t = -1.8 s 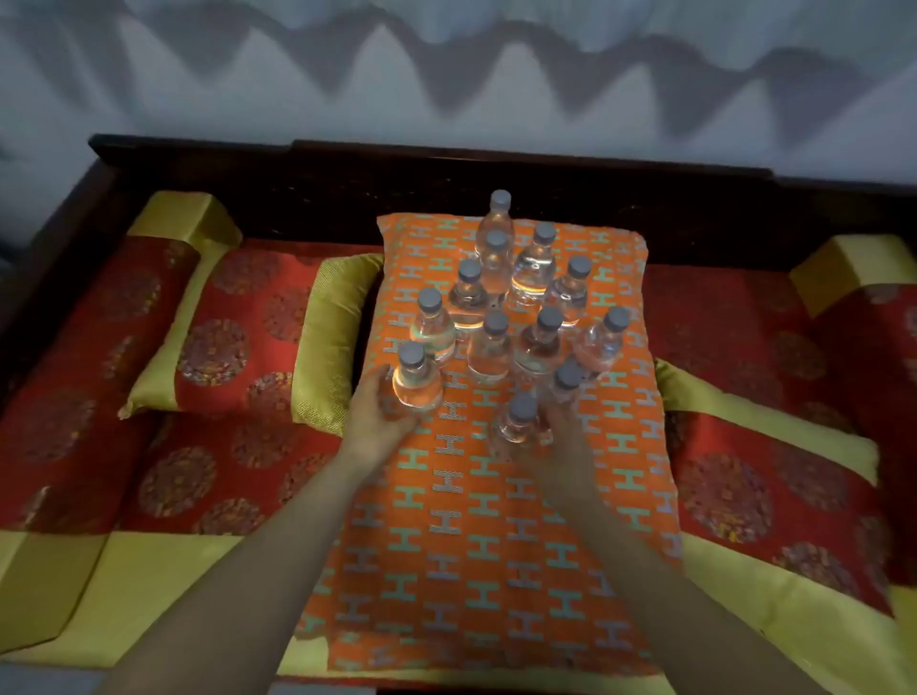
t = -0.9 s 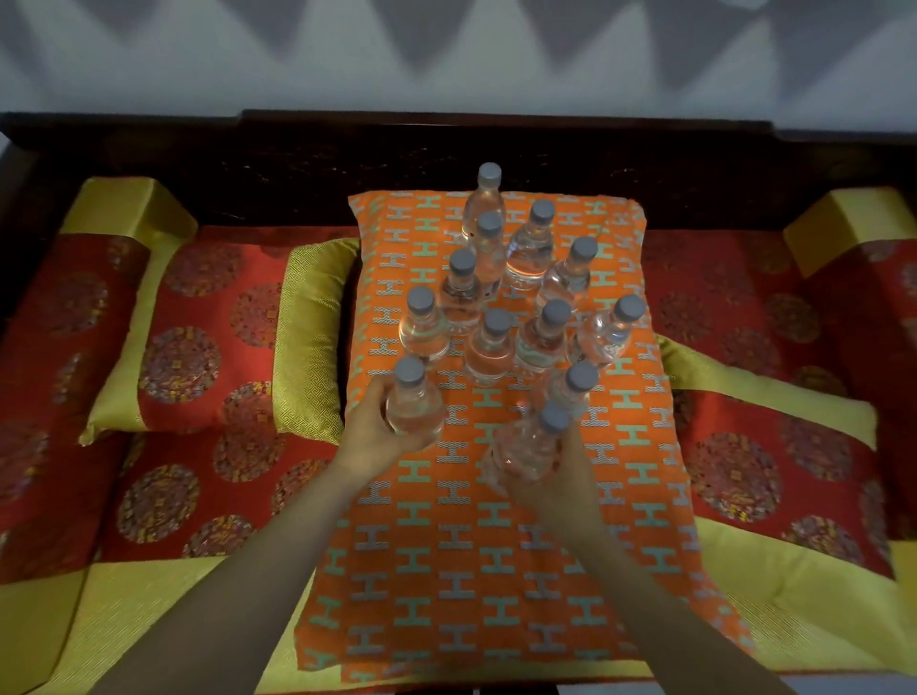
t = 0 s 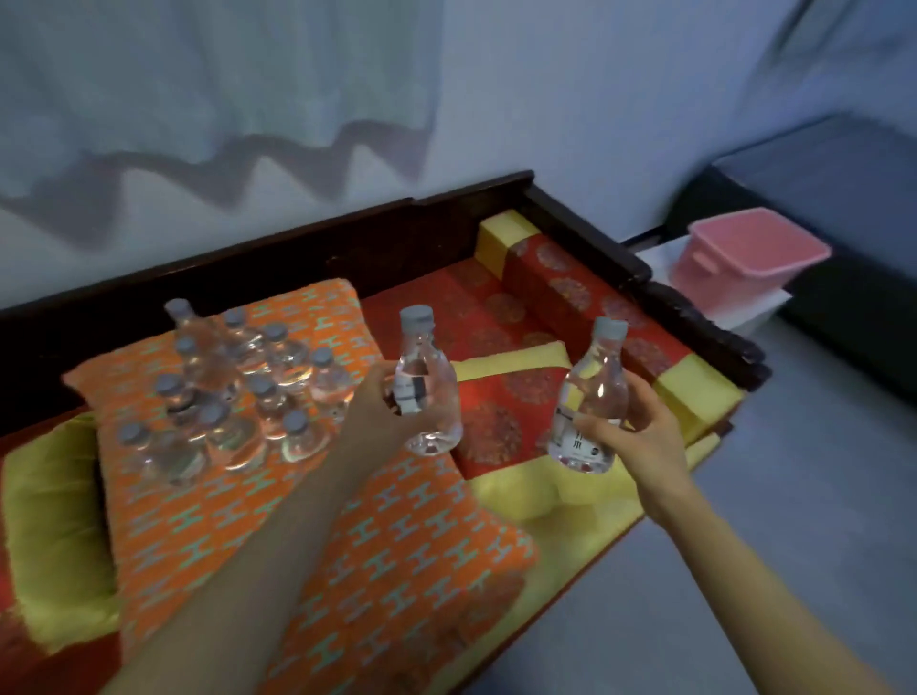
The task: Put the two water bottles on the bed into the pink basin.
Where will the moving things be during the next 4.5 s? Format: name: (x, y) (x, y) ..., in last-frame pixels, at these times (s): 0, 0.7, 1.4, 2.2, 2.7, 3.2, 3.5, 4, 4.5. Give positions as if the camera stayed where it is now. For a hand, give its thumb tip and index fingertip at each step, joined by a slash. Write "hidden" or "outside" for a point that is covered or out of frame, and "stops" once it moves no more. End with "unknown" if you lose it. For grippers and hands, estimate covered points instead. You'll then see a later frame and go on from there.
clear water bottle with gray cap: (426, 387) (890, 395) outside (898, 229) (812, 211) (757, 244) (739, 256) stops
clear water bottle with gray cap: (590, 401) outside outside outside (877, 198) (780, 237) (761, 247) (757, 242) (765, 234)
left hand: (446, 417)/(418, 375) (905, 430)/(878, 383) outside outside/(879, 223) (833, 220)/(801, 209) (772, 251)/(748, 240) (751, 264)/(731, 251) (750, 254)/(735, 245) (752, 253)/(732, 244)
right hand: (571, 428)/(593, 374) outside outside outside (872, 210)/(878, 188) (774, 239)/(775, 233) (756, 251)/(757, 243) (752, 246)/(751, 239) (766, 240)/(763, 226)

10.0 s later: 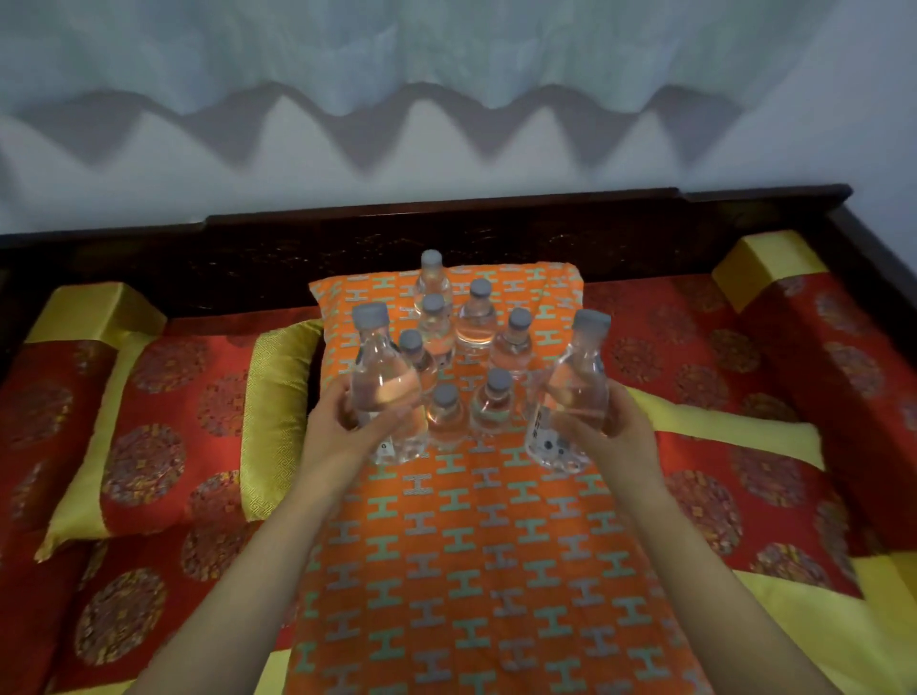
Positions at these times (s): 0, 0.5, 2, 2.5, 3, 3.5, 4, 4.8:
clear water bottle with gray cap: (387, 390) (575, 419) outside outside outside outside outside outside
clear water bottle with gray cap: (569, 397) (835, 499) outside outside outside outside outside outside
left hand: (412, 409)/(388, 377) (594, 449)/(575, 408) outside outside outside outside outside outside
right hand: (551, 414)/(569, 388) (815, 532)/(852, 496) unknown

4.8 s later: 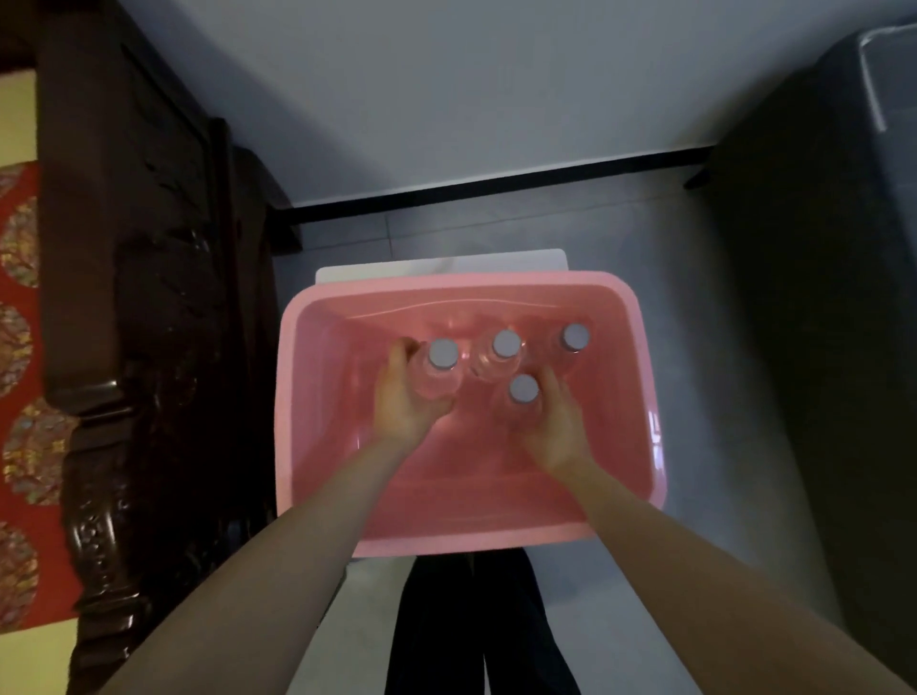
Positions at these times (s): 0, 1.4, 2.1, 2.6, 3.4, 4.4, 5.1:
clear water bottle with gray cap: (436, 370) (448, 351) (452, 363) (452, 363) hidden hidden hidden
clear water bottle with gray cap: (517, 401) (556, 401) (558, 411) (558, 411) hidden hidden hidden
left hand: (455, 402)/(421, 350) (458, 362)/(461, 339) (442, 336)/(434, 296) outside unknown
right hand: (511, 427)/(524, 378) (568, 415)/(557, 386) (602, 391)/(613, 352) (95, 411)/(149, 192) unknown

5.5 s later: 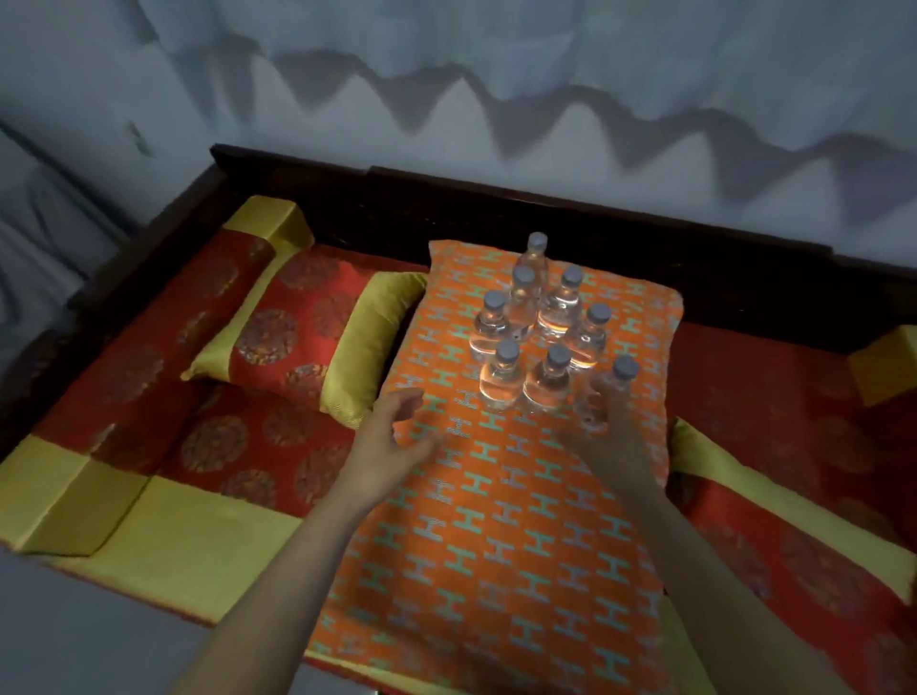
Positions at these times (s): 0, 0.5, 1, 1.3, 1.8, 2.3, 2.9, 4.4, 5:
clear water bottle with gray cap: (502, 374) (501, 373) (501, 377) (481, 366) (492, 328) (678, 421) outside outside outside
clear water bottle with gray cap: (547, 378) (549, 379) (552, 384) (549, 384) (630, 393) outside hidden hidden outside
left hand: (443, 436)/(426, 392) (498, 404)/(495, 356) (510, 400)/(506, 356) (493, 385)/(477, 349) (500, 341)/(496, 322) (703, 469)/(667, 419) outside unknown
right hand: (556, 431)/(586, 381) (537, 405)/(568, 364) (527, 394)/(561, 368) (525, 392)/(560, 366) (601, 394)/(640, 375) outside unknown

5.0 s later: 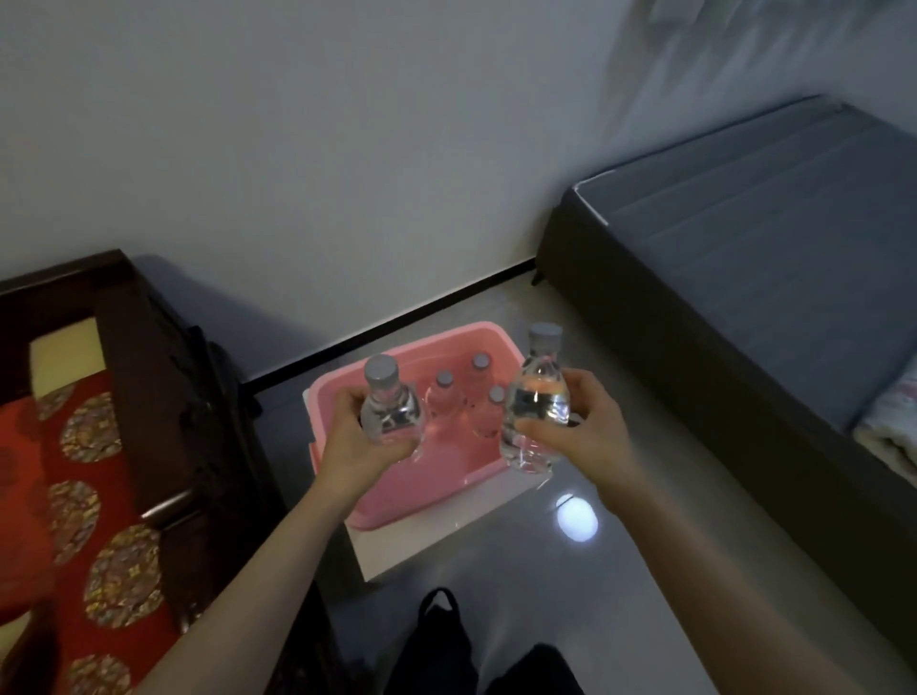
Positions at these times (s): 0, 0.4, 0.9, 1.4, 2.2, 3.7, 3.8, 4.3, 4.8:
clear water bottle with gray cap: (391, 411) (387, 414) (379, 430) (372, 424) (375, 408) hidden hidden hidden hidden
clear water bottle with gray cap: (536, 406) (474, 398) (445, 427) (448, 435) (452, 419) hidden hidden hidden hidden
left hand: (418, 445)/(379, 396) (417, 427)/(376, 403) (396, 441)/(365, 419) (394, 425)/(363, 415) (385, 407)/(380, 393) unknown
right hand: (519, 434)/(542, 389) (461, 418)/(463, 386) (454, 446)/(435, 416) (457, 448)/(437, 421) (461, 423)/(450, 411) unknown

